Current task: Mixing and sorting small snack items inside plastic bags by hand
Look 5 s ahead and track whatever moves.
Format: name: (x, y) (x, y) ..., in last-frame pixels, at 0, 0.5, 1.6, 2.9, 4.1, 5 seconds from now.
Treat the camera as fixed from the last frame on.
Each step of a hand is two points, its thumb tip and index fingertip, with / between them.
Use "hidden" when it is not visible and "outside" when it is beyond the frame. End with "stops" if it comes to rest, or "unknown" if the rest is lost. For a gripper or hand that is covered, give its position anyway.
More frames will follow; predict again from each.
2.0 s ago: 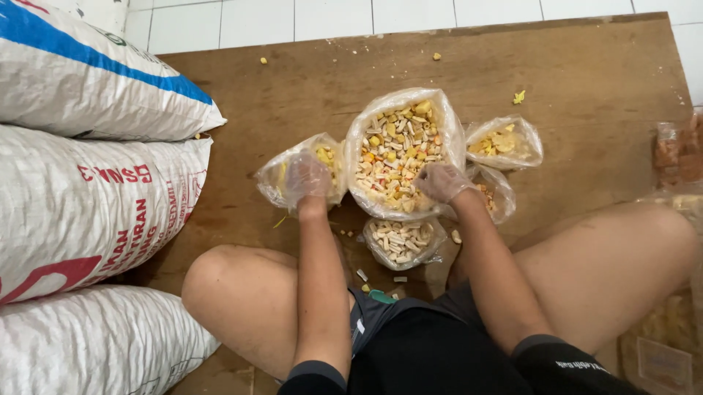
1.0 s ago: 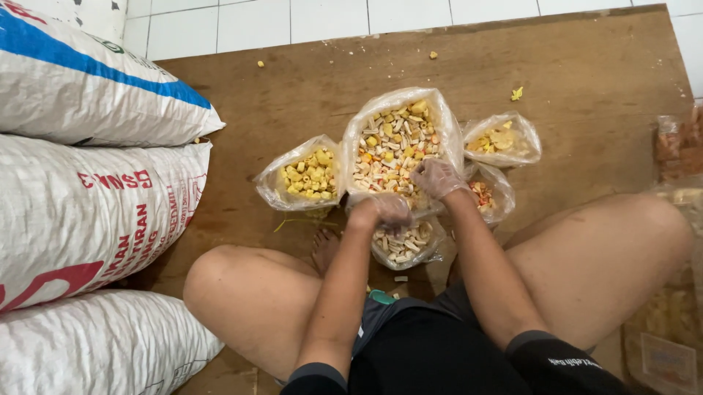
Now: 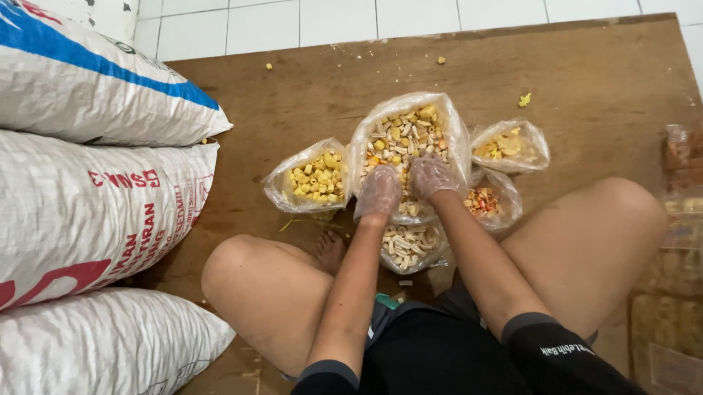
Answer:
pale orange snack piece: hidden (409, 164) (469, 154) hidden hidden hidden
left hand: (396, 179)/(395, 181) (405, 163)/(404, 154) (469, 157)/(465, 143) (413, 198)/(410, 198) (388, 182)/(384, 185) (401, 166)/(398, 159)
right hand: (412, 175)/(413, 171) (411, 178)/(415, 175) (410, 181)/(410, 176) (380, 170)/(384, 163) (424, 186)/(426, 179) (443, 140)/(434, 143)

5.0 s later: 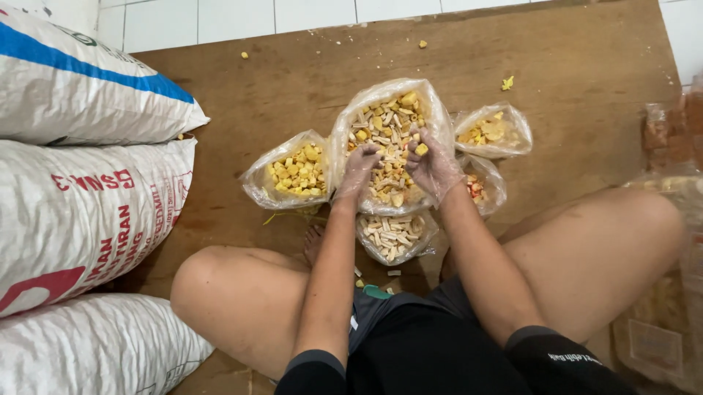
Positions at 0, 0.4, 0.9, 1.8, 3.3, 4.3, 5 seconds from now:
yellow cube snack piece: (421, 149) (409, 151) (395, 153) hidden hidden hidden hidden
left hand: (382, 155)/(380, 148) (359, 140)/(356, 135) (327, 152)/(327, 145) (336, 131)/(336, 133) (383, 175)/(378, 178) (366, 145)/(363, 137) (373, 138)/(370, 134)
right hand: (424, 128)/(415, 131) (409, 126)/(399, 131) (396, 137)/(387, 133) (355, 154)/(351, 157) (408, 172)/(414, 167) (393, 147)/(388, 129) (426, 128)/(429, 127)

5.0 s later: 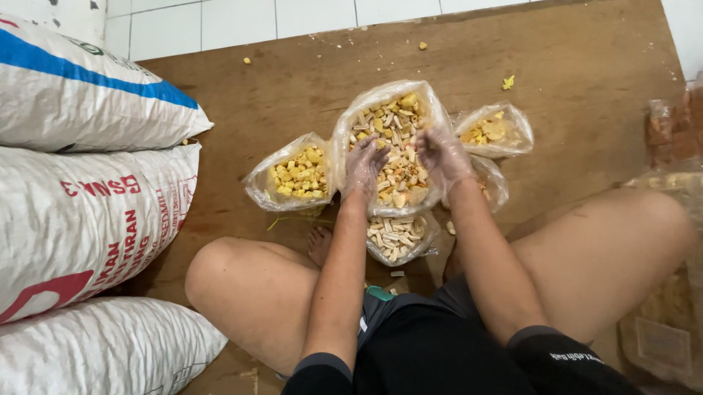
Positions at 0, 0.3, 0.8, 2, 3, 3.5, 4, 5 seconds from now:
left hand: (375, 141)/(372, 137) (380, 142)/(379, 137) (376, 144)/(376, 139) (384, 151)/(382, 145) (383, 184)/(379, 186) (395, 182)/(389, 179) (417, 221)/(412, 223) (428, 226)/(428, 228)
right hand: (428, 130)/(431, 129) (497, 113)/(493, 114) (486, 119)/(485, 115) (422, 129)/(414, 136) (427, 134)/(418, 139) (361, 165)/(349, 131) (409, 150)/(412, 144) (409, 158)/(413, 156)

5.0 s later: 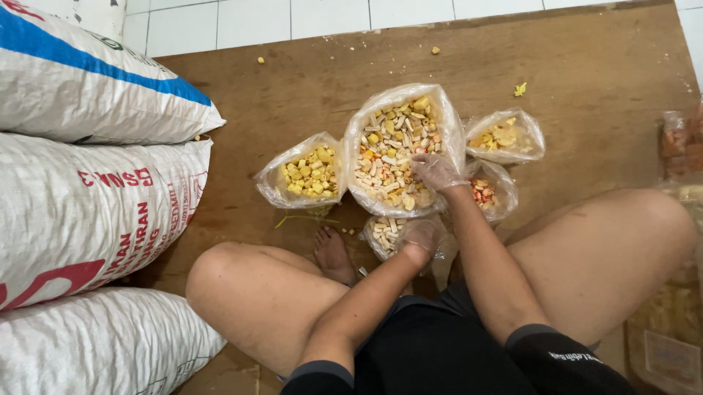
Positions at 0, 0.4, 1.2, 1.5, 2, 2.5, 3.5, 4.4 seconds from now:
left hand: (432, 230)/(431, 232) (428, 242)/(425, 231) (389, 163)/(383, 143) (383, 158)/(379, 155) (393, 145)/(385, 143) (316, 166)/(298, 168) (397, 180)/(390, 171) (394, 156)/(396, 160)
right hand: (414, 162)/(419, 159) (412, 164)/(417, 161) (419, 179)/(417, 176) (424, 172)/(420, 171) (415, 161)/(417, 154) (393, 187)/(394, 178) (403, 185)/(406, 170) (407, 171)/(409, 166)

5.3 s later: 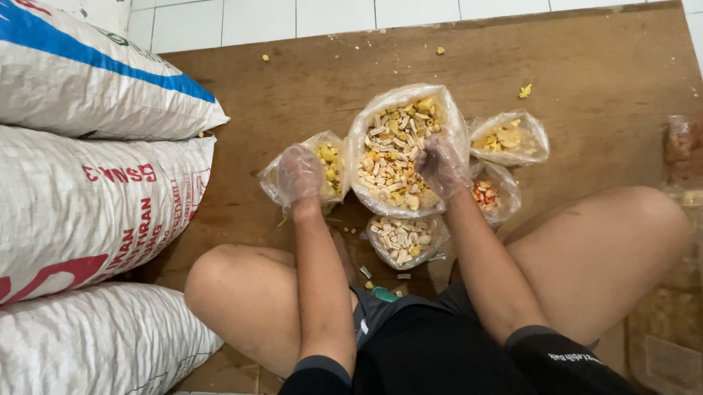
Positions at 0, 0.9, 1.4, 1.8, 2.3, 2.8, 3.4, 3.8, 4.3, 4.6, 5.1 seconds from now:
left hand: (310, 153)/(311, 158) (329, 186)/(328, 187) (368, 207)/(369, 209) (417, 224)/(409, 222) (399, 200)/(396, 204) (396, 177)/(384, 171) (398, 177)/(393, 178) (383, 164)/(387, 170) (415, 230)/(414, 227) (401, 206)/(399, 208) (394, 164)/(383, 152)
right hand: (426, 141)/(434, 144) (401, 163)/(401, 158) (387, 175)/(376, 164) (386, 179)/(383, 159) (397, 165)/(396, 163) (402, 191)/(401, 189) (370, 174)/(359, 153) (419, 149)/(422, 138) (423, 161)/(426, 155) (412, 168)/(415, 157) (410, 176)/(408, 161)

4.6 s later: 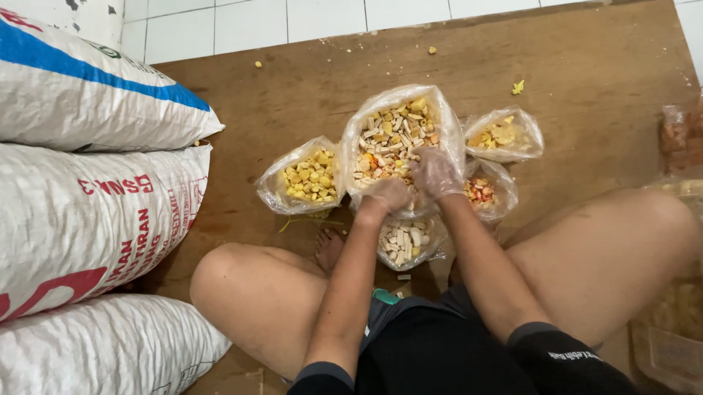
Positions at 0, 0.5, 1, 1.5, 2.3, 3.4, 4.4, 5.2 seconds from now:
left hand: (398, 208)/(396, 210) (390, 166)/(378, 154) (393, 161)/(384, 161) (405, 200)/(402, 205) (389, 163)/(393, 158) (398, 222)/(394, 226) (397, 165)/(392, 168) (388, 140)/(379, 124)
right hand: (407, 170)/(409, 159) (405, 178)/(403, 163) (408, 161)/(413, 162) (413, 159)/(415, 157) (397, 223)/(397, 227) (399, 171)/(401, 170) (402, 214)/(403, 213) (392, 147)/(388, 144)

